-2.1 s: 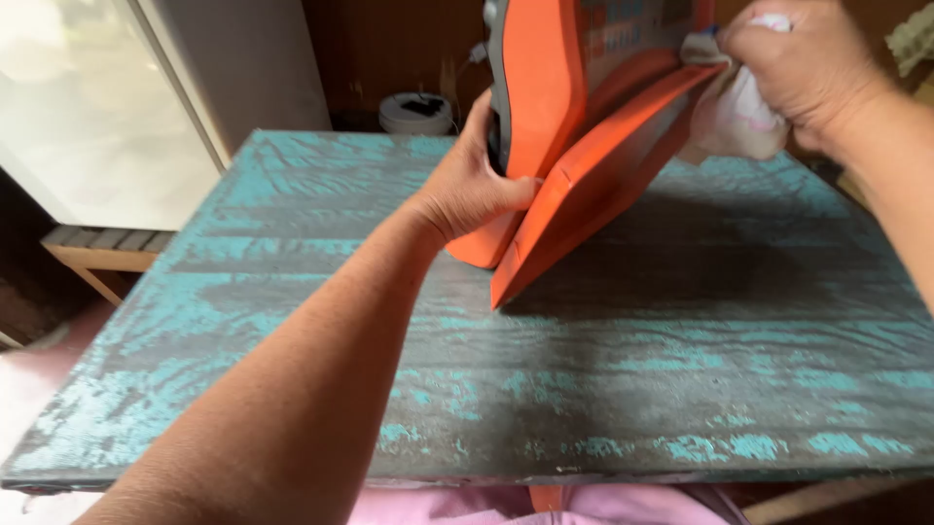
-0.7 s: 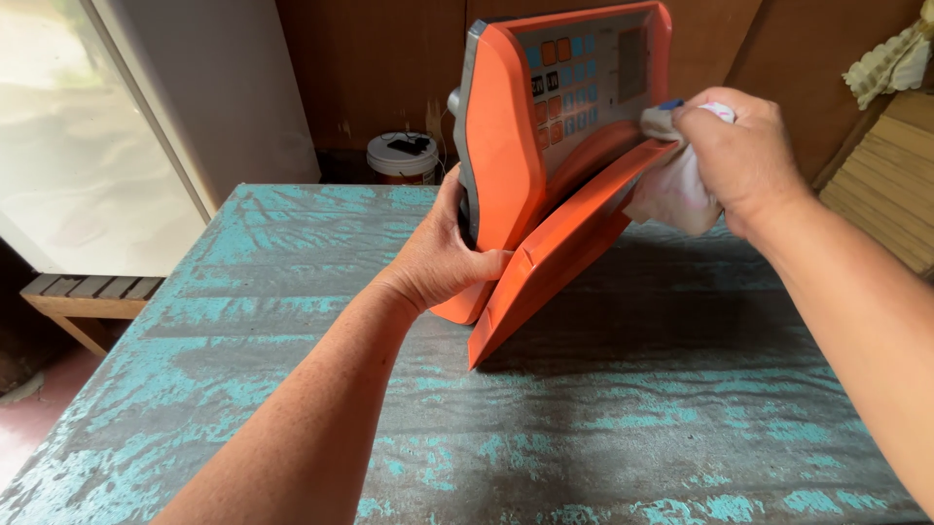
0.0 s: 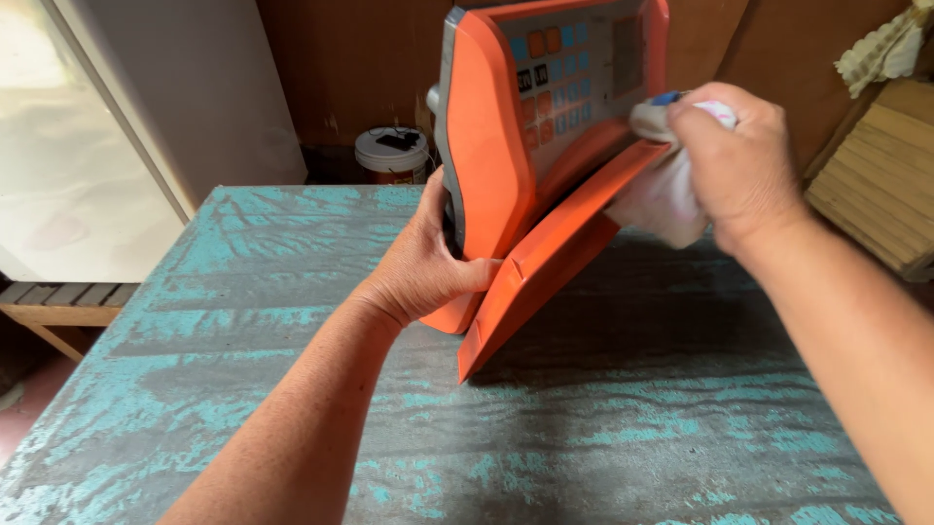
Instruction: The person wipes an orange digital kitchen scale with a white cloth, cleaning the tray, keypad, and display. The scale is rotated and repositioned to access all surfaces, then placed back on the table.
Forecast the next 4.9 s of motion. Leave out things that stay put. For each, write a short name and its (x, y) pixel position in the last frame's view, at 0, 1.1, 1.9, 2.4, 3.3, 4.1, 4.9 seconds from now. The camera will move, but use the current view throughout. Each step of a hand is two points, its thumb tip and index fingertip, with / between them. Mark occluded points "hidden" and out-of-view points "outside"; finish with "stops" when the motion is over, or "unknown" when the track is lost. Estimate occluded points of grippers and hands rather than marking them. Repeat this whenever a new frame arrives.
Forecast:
orange digital kitchen scale: (543, 175) (524, 169) (530, 168) stops
white cloth with blue scrubber: (665, 178) (630, 206) (652, 188) (654, 188) (633, 203) (691, 171) (694, 160)
right hand: (676, 115)/(664, 123) (584, 187)/(600, 176) (622, 147)/(630, 139) (627, 139)/(630, 139) (602, 158)/(609, 156) (668, 126)/(660, 127) (677, 114)/(672, 117)

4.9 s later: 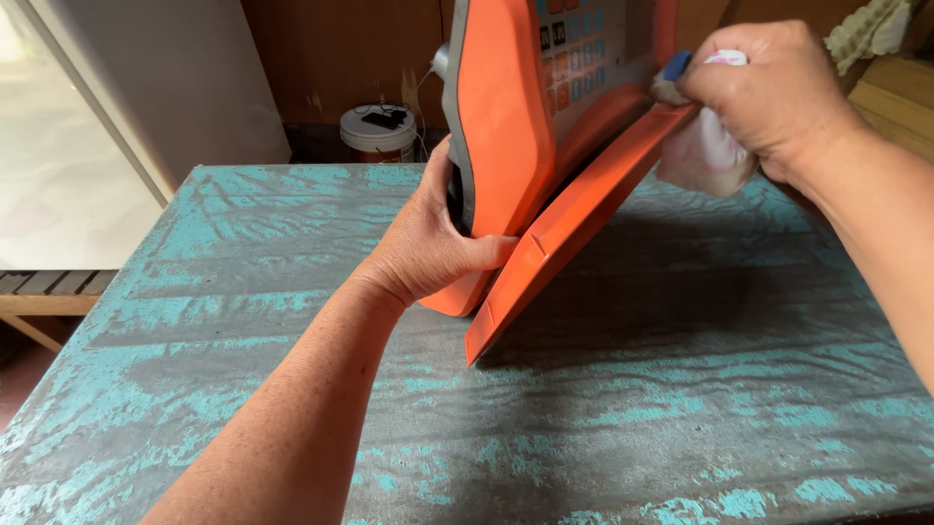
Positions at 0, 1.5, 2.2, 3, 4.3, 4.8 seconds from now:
white cloth with blue scrubber: (708, 134) (703, 139) (591, 60) (601, 60) (708, 135) (669, 147)
left hand: (516, 247)/(473, 127) (516, 246)/(478, 126) (558, 102)/(465, 19) (557, 97)/(480, 35) (534, 323)/(487, 266) (540, 310)/(516, 264)
right hand: (692, 86)/(685, 89) (691, 78)/(684, 85) (529, 72)/(535, 75) outside/(563, 5) (718, 65)/(699, 81) (668, 85)/(672, 86)

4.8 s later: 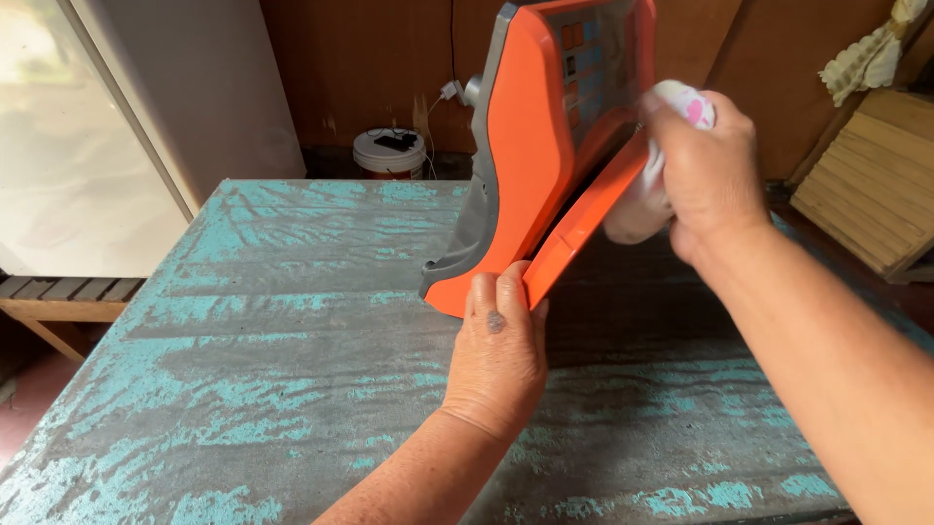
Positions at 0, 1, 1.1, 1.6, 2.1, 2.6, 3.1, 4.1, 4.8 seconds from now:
orange digital kitchen scale: (547, 160) (638, 177) (638, 177) (630, 174) (546, 182) (476, 222) (551, 265) (573, 276) (563, 282)
white cloth with blue scrubber: (654, 163) (759, 146) (764, 149) (755, 136) (593, 54) (480, 105) (566, 213) (581, 207) (551, 257)
left hand: (540, 306)/(518, 265) (518, 253)/(518, 238) (526, 246)/(524, 232) (567, 166)/(559, 192) (374, 68)/(518, 140) (275, 194)/(414, 183) (403, 265)/(479, 257) (436, 294)/(442, 325) (502, 237)/(492, 215)
right hand: (652, 110)/(655, 112) (686, 89)/(680, 119) (684, 95)/(691, 127) (679, 78)/(680, 97) (544, 63)/(544, 60) (454, 127)/(447, 109) (503, 202)/(514, 193) (542, 188)/(557, 193) (527, 246)/(515, 242)

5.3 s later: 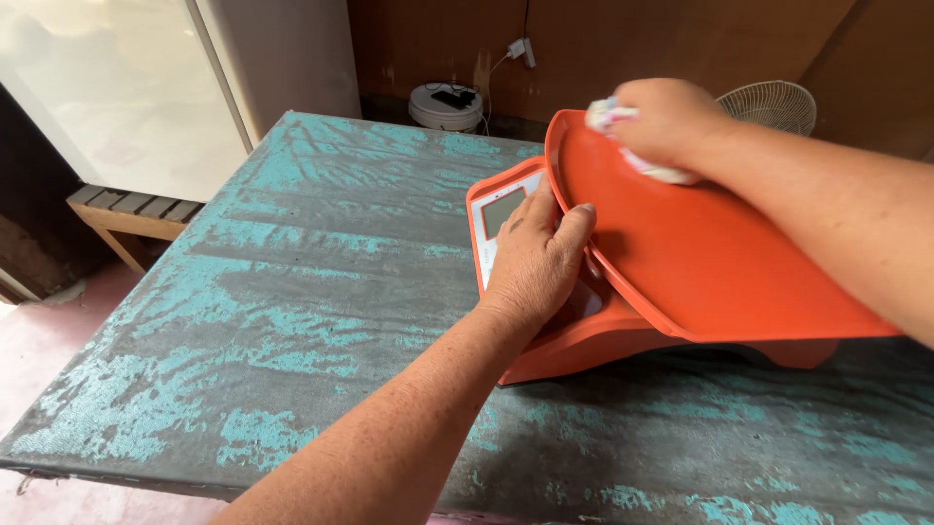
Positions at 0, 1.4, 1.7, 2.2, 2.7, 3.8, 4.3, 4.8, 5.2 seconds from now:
white cloth with blue scrubber: (635, 143) (564, 122) (645, 113) (614, 131) (610, 154) (680, 269) (717, 292) (741, 299) (737, 301)
left hand: (584, 208)/(576, 183) (585, 207)/(568, 162) (585, 209)/(575, 177) (583, 210)/(571, 169) (583, 208)/(575, 172) (573, 197)/(585, 184) stops
right hand: (613, 131)/(623, 121) (563, 124)/(551, 108) (649, 118)/(647, 127) (613, 139)/(618, 141) (567, 130)/(576, 130) (639, 261)/(616, 248) (695, 319)/(678, 313) (691, 307)/(672, 299) (670, 289)/(653, 284)

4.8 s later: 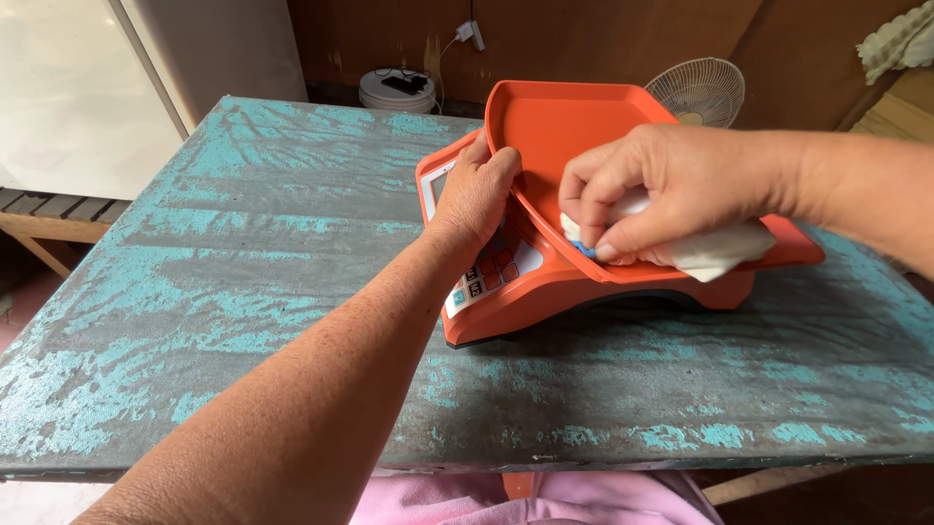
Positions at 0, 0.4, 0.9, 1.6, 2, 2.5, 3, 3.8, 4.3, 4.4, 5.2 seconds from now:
orange digital kitchen scale: (587, 219) (586, 215) (597, 213) (596, 208) (598, 207) (592, 207) (591, 208) (591, 205) (604, 208) stops
white cloth with blue scrubber: (664, 241) (660, 242) (622, 219) (596, 220) (599, 197) (586, 204) (609, 214) (600, 214) (613, 143) (610, 156) (628, 131)
left hand: (514, 161)/(526, 153) (514, 158)/(526, 152) (508, 155)/(519, 156) (511, 141)/(524, 144) (508, 144)/(521, 143) (567, 102)/(541, 68) (552, 88)/(523, 52) (553, 106)/(528, 83) (558, 111)/(521, 79) (559, 103)/(519, 74) (553, 91)/(510, 67)
right hand: (621, 252)/(606, 248) (602, 237)/(587, 234) (597, 228)/(564, 232) (604, 237)/(578, 246) (554, 198)/(532, 195) (602, 226)/(562, 228) (621, 248)/(582, 248) (621, 243)/(583, 243) (568, 127)/(569, 122) (572, 153)/(556, 149) (563, 97)/(574, 95)

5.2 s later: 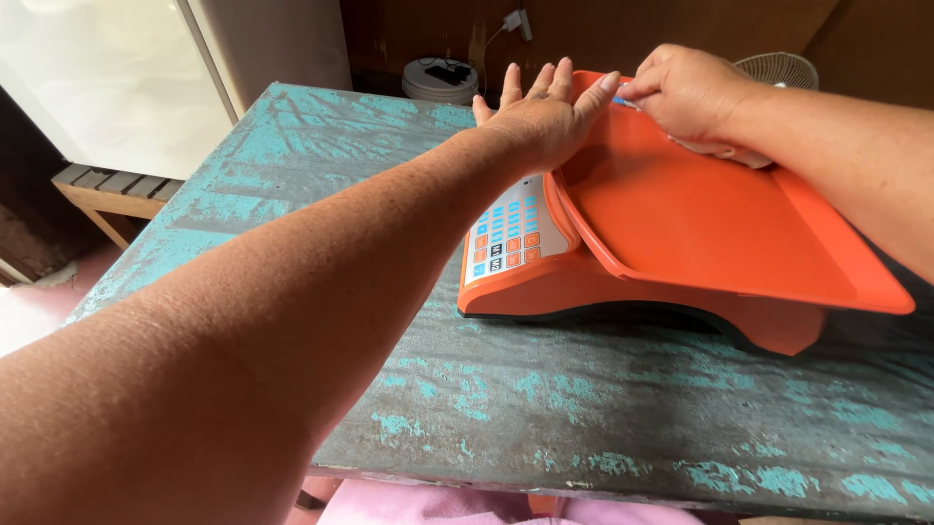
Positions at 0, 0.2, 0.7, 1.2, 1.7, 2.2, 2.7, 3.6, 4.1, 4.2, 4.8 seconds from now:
white cloth with blue scrubber: (693, 139) (706, 163) (722, 196) (756, 219) (777, 231) (758, 190) (761, 195) (749, 193) (737, 172) (743, 186) (722, 167)
left hand: (612, 92)/(565, 64) (613, 89)/(567, 65) (611, 143)/(563, 72) (627, 155)/(600, 149) (622, 151)/(608, 150) (621, 148)/(605, 144) (623, 130)/(608, 131) (626, 100)/(602, 115) (628, 88)/(600, 112) (628, 85)/(600, 111) (545, 54)/(588, 90)
right hand: (623, 99)/(634, 96) (640, 130)/(643, 129) (651, 157)/(644, 159) (680, 166)/(680, 177) (693, 169)/(677, 167) (690, 136)/(666, 131) (705, 149)/(675, 142) (677, 134)/(682, 142) (673, 124)/(664, 125) (666, 128)/(674, 130) (641, 121)/(654, 126)

